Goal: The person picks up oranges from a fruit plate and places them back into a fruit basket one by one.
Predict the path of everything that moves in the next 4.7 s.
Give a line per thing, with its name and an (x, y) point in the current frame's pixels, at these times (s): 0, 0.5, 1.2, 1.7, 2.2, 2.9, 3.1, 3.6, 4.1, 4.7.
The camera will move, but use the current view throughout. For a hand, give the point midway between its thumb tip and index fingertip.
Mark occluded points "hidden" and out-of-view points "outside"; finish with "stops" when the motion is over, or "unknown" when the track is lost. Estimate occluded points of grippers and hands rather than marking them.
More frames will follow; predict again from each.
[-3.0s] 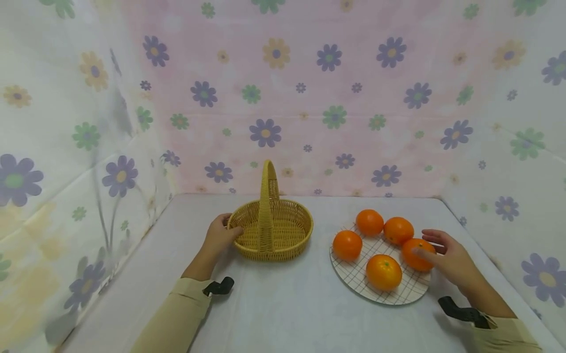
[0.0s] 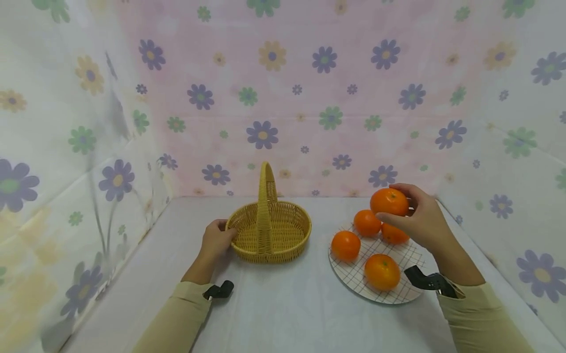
deep orange tangerine: (389, 204) (362, 195) (319, 205) (306, 213) (296, 221) (289, 230) (288, 231) (286, 233) stops
right hand: (379, 199) (351, 189) (310, 200) (296, 209) (287, 218) (281, 227) (280, 228) (279, 232) stops

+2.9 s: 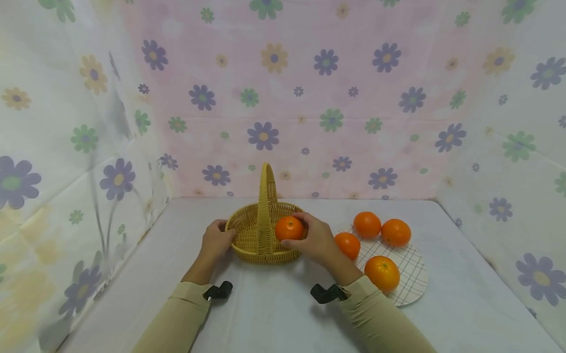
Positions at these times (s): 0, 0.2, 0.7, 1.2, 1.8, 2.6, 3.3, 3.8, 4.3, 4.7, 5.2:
deep orange tangerine: (289, 230) (288, 232) (286, 234) (285, 236) stops

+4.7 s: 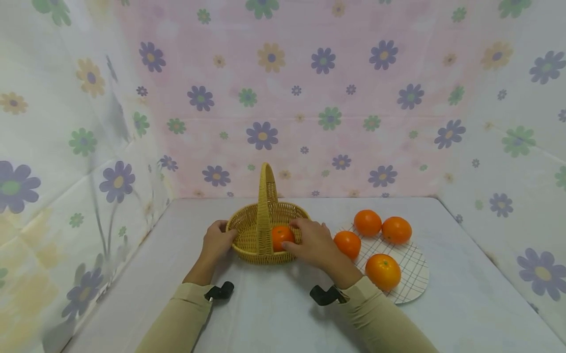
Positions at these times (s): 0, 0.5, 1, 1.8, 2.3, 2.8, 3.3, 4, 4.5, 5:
large yellowish orange: (383, 273) (383, 273) (383, 273) (383, 273) (383, 273) (383, 273) (382, 272) (379, 262) (366, 240) (348, 209)
right hand: (280, 233) (282, 230) (294, 230) (339, 242) (363, 251) (371, 263) (373, 268) (370, 260) (358, 236) (341, 207)

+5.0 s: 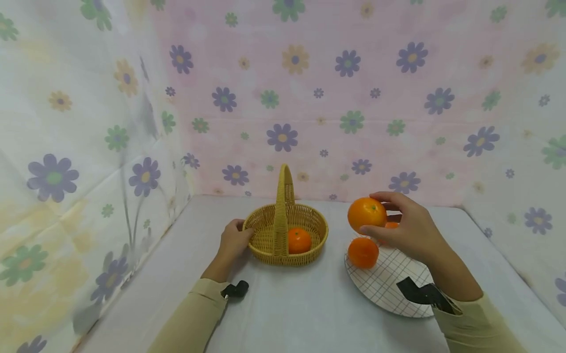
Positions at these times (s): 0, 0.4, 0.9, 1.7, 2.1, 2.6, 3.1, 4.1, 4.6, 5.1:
deep orange tangerine: (299, 241) (299, 241) (299, 241) (299, 241) (299, 241) (294, 241) (277, 241) stops
large yellowish orange: (367, 216) (353, 207) (338, 209) (320, 221) (317, 225) (313, 228) (308, 232) (304, 237) stops
right hand: (359, 213) (345, 203) (330, 205) (312, 217) (310, 221) (305, 224) (301, 230) (297, 234) stops

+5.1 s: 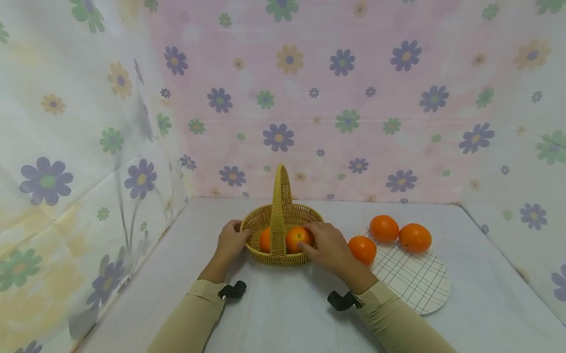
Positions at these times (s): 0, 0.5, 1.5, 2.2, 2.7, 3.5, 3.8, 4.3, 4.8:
right hand: (295, 236) (293, 238) (300, 234) (320, 225) (343, 215) (363, 213) (363, 215) (364, 217) (363, 221)

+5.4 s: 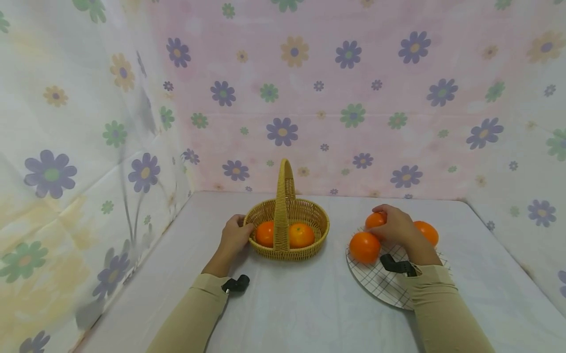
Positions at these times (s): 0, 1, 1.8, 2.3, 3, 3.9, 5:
small orange: (379, 226) (375, 211) (369, 203) (364, 201) (358, 199) (349, 196) (334, 207)
right hand: (365, 220) (363, 205) (358, 197) (355, 195) (352, 197) (341, 192) (326, 205)

